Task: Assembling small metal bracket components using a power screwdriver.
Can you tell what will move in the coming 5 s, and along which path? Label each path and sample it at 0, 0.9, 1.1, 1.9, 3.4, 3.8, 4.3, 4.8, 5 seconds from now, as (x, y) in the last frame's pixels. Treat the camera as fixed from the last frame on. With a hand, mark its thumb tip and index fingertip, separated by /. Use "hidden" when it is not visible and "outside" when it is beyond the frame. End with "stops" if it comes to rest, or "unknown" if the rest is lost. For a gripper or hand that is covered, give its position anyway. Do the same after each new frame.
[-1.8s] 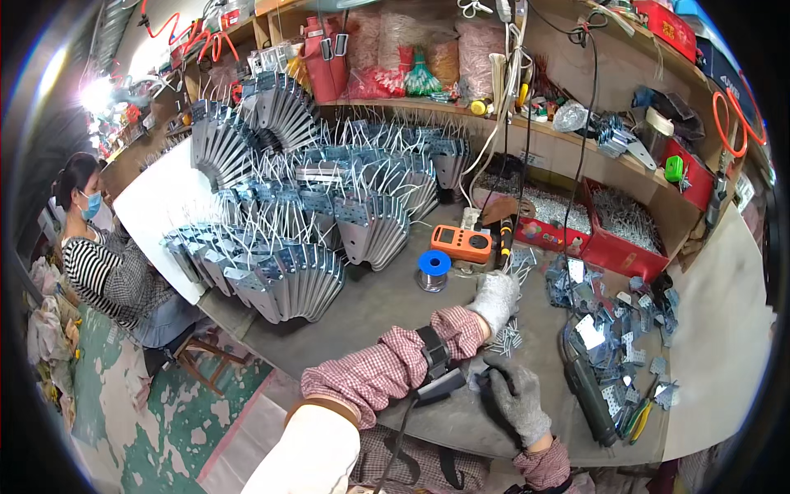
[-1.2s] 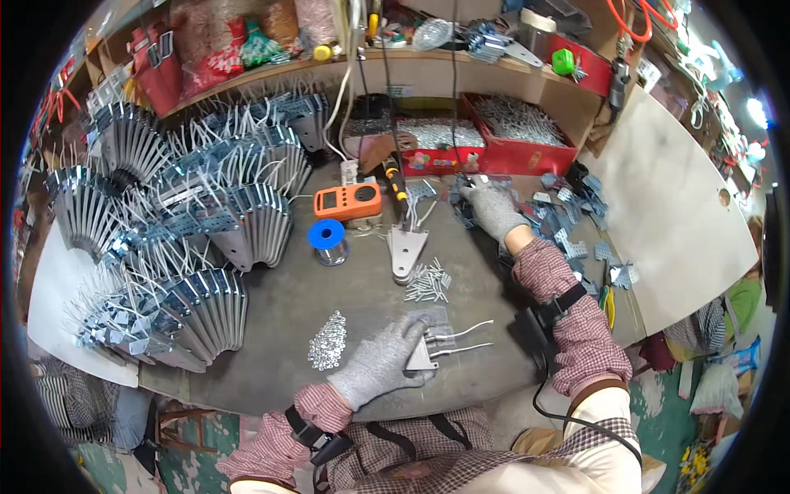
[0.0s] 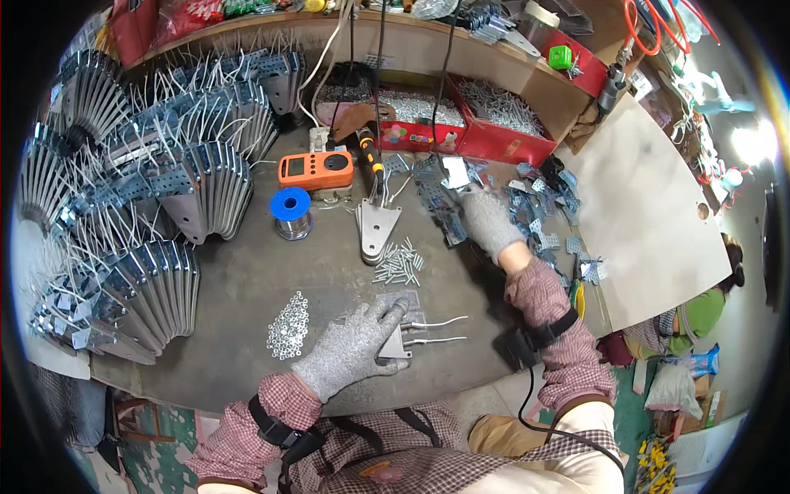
triangular metal plate with wires: (390, 342) (389, 337) (392, 343) (389, 341) (393, 340) (393, 338) (393, 336) (393, 340) (470, 350)
blue perforated metal bracket: hidden hidden (456, 190) (419, 332) (418, 320) (419, 320) (418, 320) (410, 322) (480, 328)
left hand: (404, 365)/(399, 305) (407, 362)/(399, 302) (407, 370)/(403, 309) (413, 369)/(401, 305) (413, 359)/(407, 297) (409, 359)/(405, 297) (411, 359)/(404, 297) (414, 365)/(393, 308) (455, 320)/(459, 305)
right hand: (458, 209)/(465, 202) (420, 179)/(430, 158) (450, 202)/(450, 181) (433, 288)/(430, 266) (420, 351)/(412, 343) (421, 351)/(417, 338) (421, 353)/(419, 343) (423, 368)/(419, 347) (446, 365)/(456, 333)

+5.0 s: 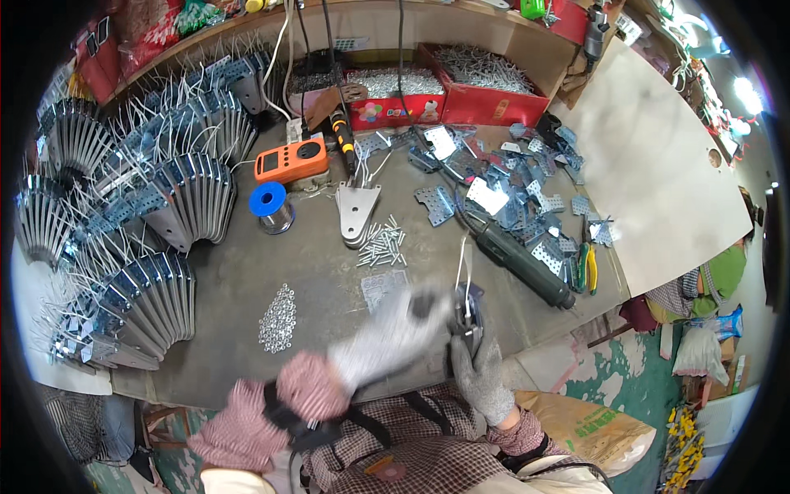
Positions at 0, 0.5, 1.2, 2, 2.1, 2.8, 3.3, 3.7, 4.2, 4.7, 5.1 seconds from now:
dark green power screwdriver: (522, 263) (522, 263) (522, 263) (522, 263) (522, 263) (540, 232) (462, 295) (468, 296) (463, 297) stops
triangular metal plate with wires: (467, 331) (451, 324) (383, 368) (364, 340) (364, 348) (360, 352) (361, 356) (369, 354) stops
blue perforated metal bracket: (475, 306) (451, 296) (374, 319) (362, 314) (362, 321) (356, 324) (355, 327) (363, 326) stops
blue perforated metal bracket: hidden (421, 160) (361, 338) (350, 315) (353, 323) (345, 324) (345, 326) (352, 322) stops
left hand: (443, 301)/(448, 283) (411, 204)/(415, 186) (340, 346)/(337, 318) (361, 358)/(354, 325) (371, 387)/(350, 338) (372, 382)/(348, 342) (378, 391)/(348, 336) (379, 386)/(352, 332) (288, 309)/(287, 299) (349, 356)/(340, 343) (368, 366)/(355, 354)
right hand: (442, 348)/(450, 313) (444, 336)/(454, 300) (383, 365)/(370, 317) (367, 366)/(366, 335) (355, 371)/(347, 337) (533, 264)/(533, 235) (501, 268)/(483, 261) (508, 270)/(490, 257) (500, 266)/(480, 253) (497, 264)/(477, 254) (496, 265)/(481, 266)

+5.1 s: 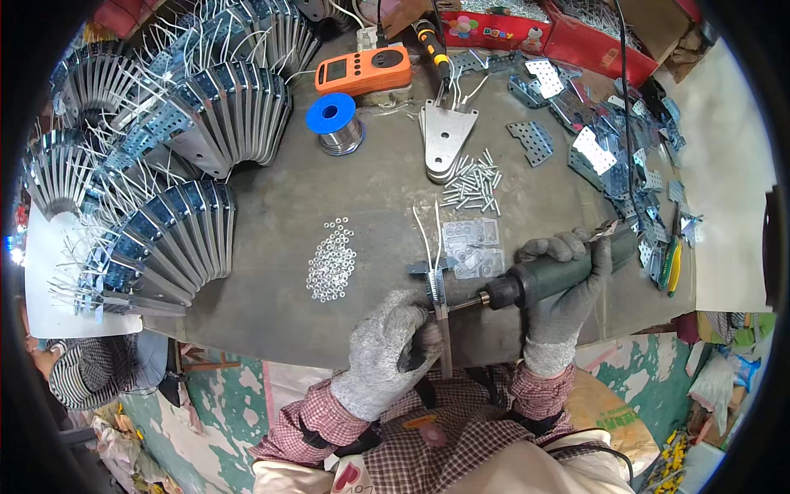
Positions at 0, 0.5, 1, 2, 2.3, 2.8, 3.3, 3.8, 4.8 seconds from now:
dark green power screwdriver: (559, 272) (562, 279) (564, 272) (557, 261) (553, 261) (550, 263) (546, 264) (551, 263) (631, 265)
triangular metal plate with wires: (443, 326) (443, 329) (426, 326) (422, 277) (418, 275) (419, 277) (414, 280) (421, 293) (247, 248)
blue perforated metal bracket: (442, 282) (444, 290) (426, 283) (443, 318) (440, 316) (440, 319) (433, 322) (430, 321) (249, 211)
blue perforated metal bracket: (428, 277) (434, 288) (414, 284) (432, 323) (427, 322) (429, 328) (423, 326) (420, 327) hidden
left hand: (439, 331)/(428, 317) (440, 333)/(432, 306) (419, 324)/(407, 292) (360, 261)/(362, 243) (371, 253)/(364, 243) (417, 315)/(410, 302) (409, 309)/(412, 300) (416, 307)/(422, 295) (320, 234)/(303, 198)
right hand: (605, 243)/(591, 241) (619, 250)/(602, 247) (603, 246)/(585, 228) (604, 239)/(581, 213) (600, 236)/(577, 213) (595, 236)/(580, 235) (594, 237)/(570, 234) (598, 245)/(574, 223) (595, 148)/(601, 134)

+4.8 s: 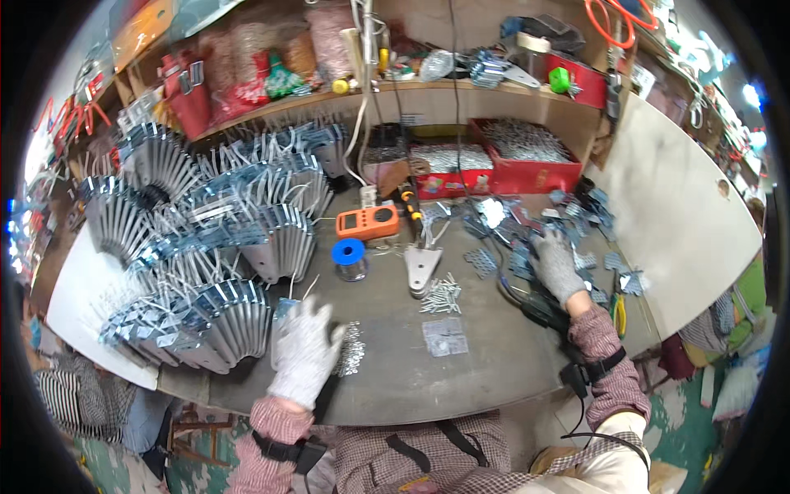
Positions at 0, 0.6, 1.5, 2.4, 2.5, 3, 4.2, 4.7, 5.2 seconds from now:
triangular metal plate with wires: (421, 266) (422, 335) (431, 366) (435, 363) (431, 365) (434, 365) (498, 359) (498, 363) (458, 378)
blue perforated metal bracket: (541, 235) (513, 342) (459, 359) (460, 355) (458, 357) (459, 351) (494, 337) (498, 342) (453, 338)
left hand: (341, 329)/(331, 304) (433, 354)/(429, 301) (452, 391)/(438, 336) (455, 389)/(439, 335) (454, 388)/(445, 336) (452, 388)/(449, 332) (494, 233)/(495, 225) (418, 383)/(419, 356) (421, 355)/(411, 343)
right hand: (534, 255)/(538, 243) (522, 352)/(523, 337) (471, 307)/(471, 286) (457, 313)/(451, 300) (460, 327)/(455, 314) (457, 383)/(450, 370) (493, 365)/(503, 334) (496, 372)/(505, 338) (458, 374)/(451, 339)

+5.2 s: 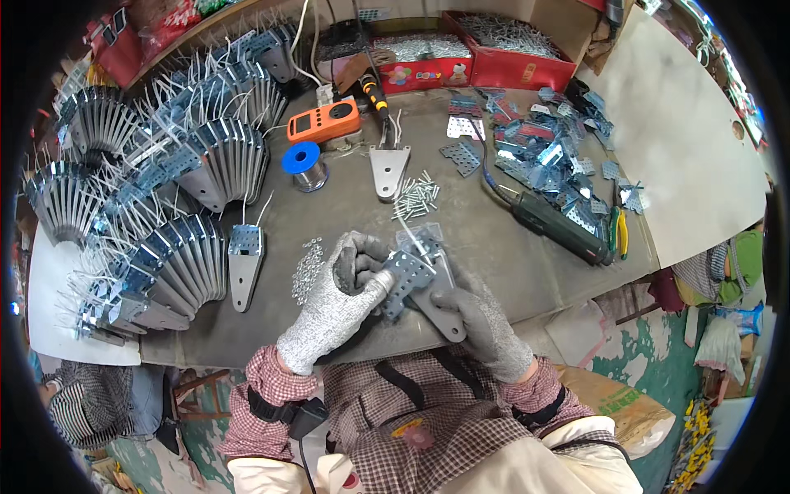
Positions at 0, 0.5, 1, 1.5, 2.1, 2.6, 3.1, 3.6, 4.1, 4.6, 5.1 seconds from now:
dark green power screwdriver: (559, 227) (559, 227) (559, 227) (593, 217) (495, 253) (494, 250) (491, 251) (490, 254) (489, 253) (494, 251) (488, 245)
triangular metal plate with wires: (438, 300) (406, 316) (403, 317) (403, 313) (404, 322) (408, 323) (407, 323) (408, 320) (402, 321) (395, 322) (403, 326)
blue perforated metal bracket: (428, 251) (394, 269) (396, 281) (398, 283) (396, 288) (398, 287) (397, 288) (400, 286) (393, 284) (387, 288) (384, 292)
blue perforated metal bracket: (405, 279) (386, 279) (384, 282) (386, 284) (384, 284) (387, 287) (386, 288) (388, 286) (386, 289) (376, 294) (372, 298)
left hand: (390, 275)/(378, 261) (376, 292)/(366, 262) (403, 336)/(382, 297) (400, 341)/(385, 296) (406, 343)/(385, 295) (327, 284)/(327, 267) (361, 308)/(354, 293) (403, 330)/(391, 316) (396, 325)/(389, 306) (395, 324)/(376, 300) (392, 330)/(378, 311)
right hand: (438, 296)/(427, 251) (411, 320)/(406, 270) (484, 271)/(489, 236) (602, 216)/(581, 194) (534, 227)/(515, 222) (534, 224)/(511, 210) (529, 222)/(508, 210) (531, 223)/(514, 222) (537, 221)/(515, 222) (530, 223)/(507, 216) (513, 219)/(492, 215)

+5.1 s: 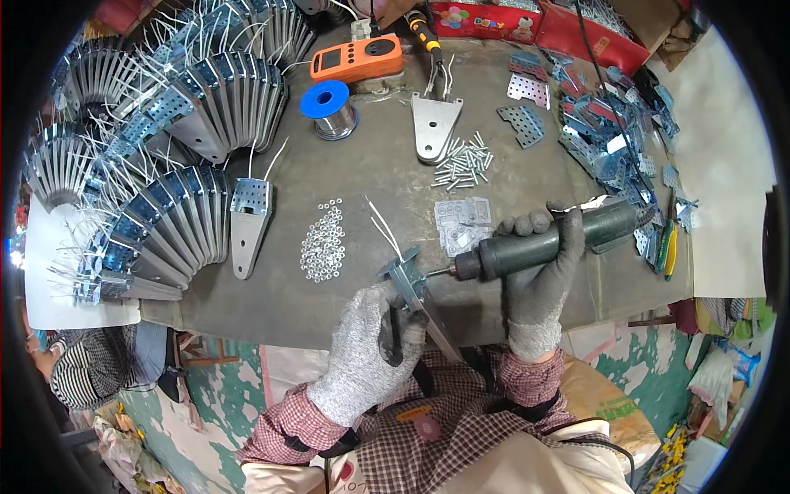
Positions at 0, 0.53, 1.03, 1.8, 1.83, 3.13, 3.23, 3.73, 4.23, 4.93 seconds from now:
dark green power screwdriver: (548, 243) (564, 243) (565, 244) (574, 250) (574, 250) (567, 251) (566, 249) (564, 255) (603, 218) (615, 242)
triangular metal plate with wires: (430, 317) (440, 355) (441, 270) (450, 263) (449, 264) (450, 262) (448, 263) (446, 269) (439, 282) (254, 218)
blue perforated metal bracket: (412, 274) (447, 303) (456, 311) (467, 307) (466, 303) (468, 304) (466, 304) (460, 305) (469, 302) (261, 184)
blue perforated metal bracket: (397, 279) (423, 312) (444, 316) (457, 313) (455, 307) (458, 309) (455, 309) (449, 309) (460, 307) hidden
left hand: (416, 322)/(402, 296) (415, 335)/(417, 299) (460, 332)/(448, 256) (453, 325)/(450, 258) (449, 319)/(445, 257) (441, 313)/(438, 292) (439, 310)/(434, 291) (430, 300)/(445, 281) (432, 300)/(454, 276) (277, 243)/(241, 220)
right hand: (578, 215)/(553, 203) (623, 232)/(595, 199) (608, 225)/(586, 197) (619, 231)/(601, 200) (621, 231)/(601, 199) (611, 226)/(596, 222) (610, 226)/(595, 222) (612, 231)/(591, 228) (624, 221)/(594, 196) (619, 192)/(620, 163)

